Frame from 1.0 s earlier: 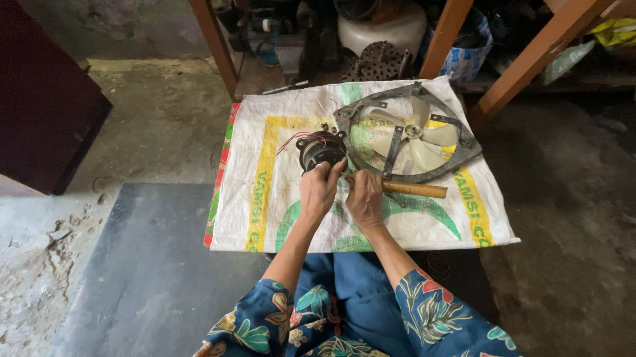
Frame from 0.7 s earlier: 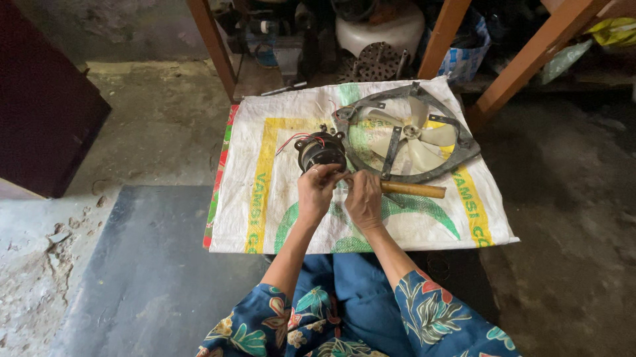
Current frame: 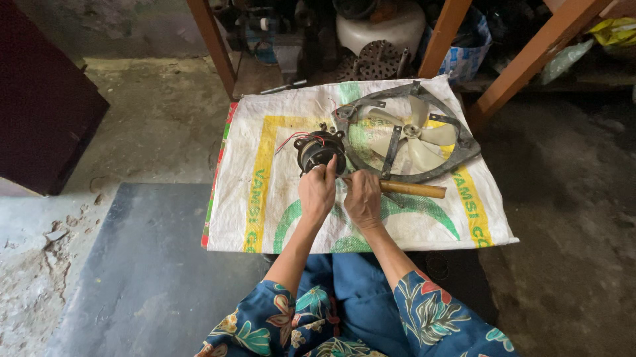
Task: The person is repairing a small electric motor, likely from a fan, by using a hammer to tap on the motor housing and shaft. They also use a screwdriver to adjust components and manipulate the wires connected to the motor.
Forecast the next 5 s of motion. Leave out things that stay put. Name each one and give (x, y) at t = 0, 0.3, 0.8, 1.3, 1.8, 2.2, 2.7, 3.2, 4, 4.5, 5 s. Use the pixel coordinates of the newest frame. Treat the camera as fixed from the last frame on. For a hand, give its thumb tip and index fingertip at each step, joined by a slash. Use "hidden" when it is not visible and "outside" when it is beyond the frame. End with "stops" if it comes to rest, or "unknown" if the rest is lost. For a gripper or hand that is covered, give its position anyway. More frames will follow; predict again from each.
small screwdriver: (343, 178) (343, 177) (343, 177) (343, 177) (343, 177) (343, 177) (344, 177) (343, 178) (354, 175) (356, 170) (356, 169)
left hand: (334, 158)/(328, 177) (341, 170)/(337, 164) (335, 160)/(327, 174) (336, 171)/(338, 164) (331, 160)/(328, 175) (340, 169)/(338, 165) (339, 167)/(334, 171) (331, 158)/(327, 180) (326, 183)/(324, 177) (343, 199)/(339, 194) (293, 182)/(288, 183)
right hand: (346, 176)/(351, 180) (348, 176)/(353, 179) (348, 176)/(351, 179) (349, 178)/(352, 179) (348, 179)/(350, 180) (349, 177)/(353, 179) (348, 178)/(350, 179) (348, 179)/(350, 181) (356, 173)/(356, 177) stops

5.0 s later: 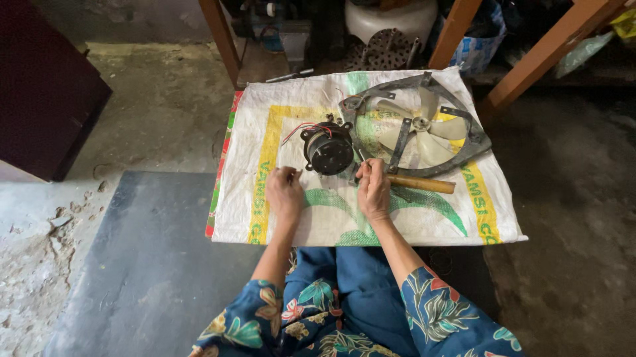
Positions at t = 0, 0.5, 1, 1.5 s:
left hand: (298, 172)/(294, 173) (292, 163)/(293, 164) (299, 164)/(286, 149) (359, 147)/(290, 136)

